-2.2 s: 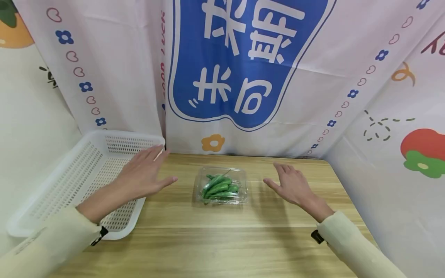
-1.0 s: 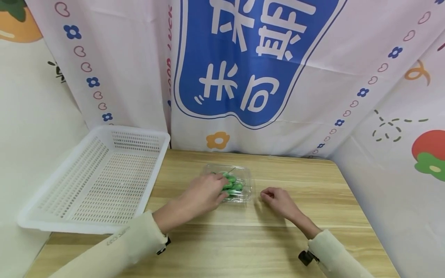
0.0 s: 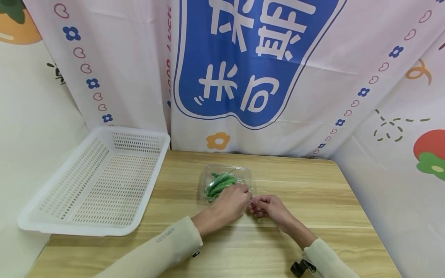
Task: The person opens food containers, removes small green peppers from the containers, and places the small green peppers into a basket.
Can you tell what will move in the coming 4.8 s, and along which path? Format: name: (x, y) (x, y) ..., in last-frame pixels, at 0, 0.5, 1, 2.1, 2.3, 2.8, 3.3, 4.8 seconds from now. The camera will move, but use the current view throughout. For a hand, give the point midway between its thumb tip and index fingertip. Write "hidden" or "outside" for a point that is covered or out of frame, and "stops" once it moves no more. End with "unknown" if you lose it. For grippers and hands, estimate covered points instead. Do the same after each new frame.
left hand: (242, 200) (241, 203) (243, 206) (242, 200) (241, 200) (242, 198) (241, 199) (224, 200)
right hand: (245, 203) (244, 203) (245, 202) (244, 202) (243, 202) (243, 203) (243, 202) (257, 183)

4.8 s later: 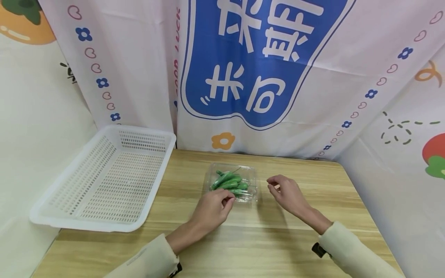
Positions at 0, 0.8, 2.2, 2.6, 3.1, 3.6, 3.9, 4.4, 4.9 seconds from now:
left hand: (228, 200) (201, 206) (202, 198) stops
right hand: (261, 184) (239, 184) (208, 192) (206, 194) (203, 195) (204, 197) (205, 196) (206, 195) (206, 189)

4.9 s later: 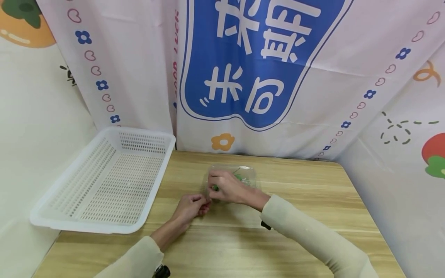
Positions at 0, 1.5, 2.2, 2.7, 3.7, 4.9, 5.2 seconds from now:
right hand: (205, 190) (211, 173) (231, 153) (244, 143) (247, 147) (244, 162) (244, 164)

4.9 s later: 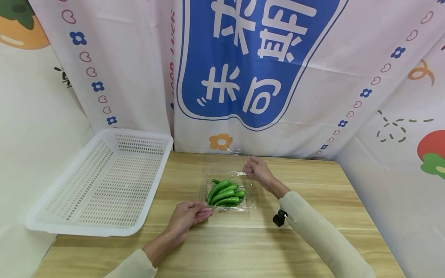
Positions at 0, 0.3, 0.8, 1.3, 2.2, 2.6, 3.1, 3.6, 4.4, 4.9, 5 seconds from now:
left hand: (200, 205) (199, 205) (198, 205) (199, 213) (214, 199) (211, 177) (212, 171) (215, 173) (217, 183) (214, 187) (213, 186)
right hand: (242, 162) (242, 164) (241, 165) (246, 166) (246, 172) (245, 178) (243, 186) (241, 192) stops

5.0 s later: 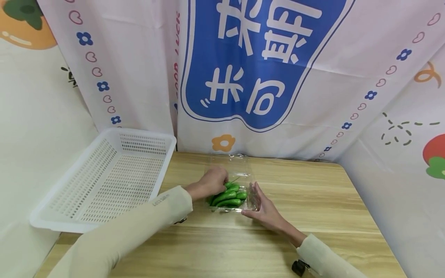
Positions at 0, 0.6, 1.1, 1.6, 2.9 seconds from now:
small green pepper: (227, 185) (227, 186) (228, 185) (226, 178) (164, 153)
left hand: (216, 187) (214, 189) (215, 189) (216, 182) (163, 146)

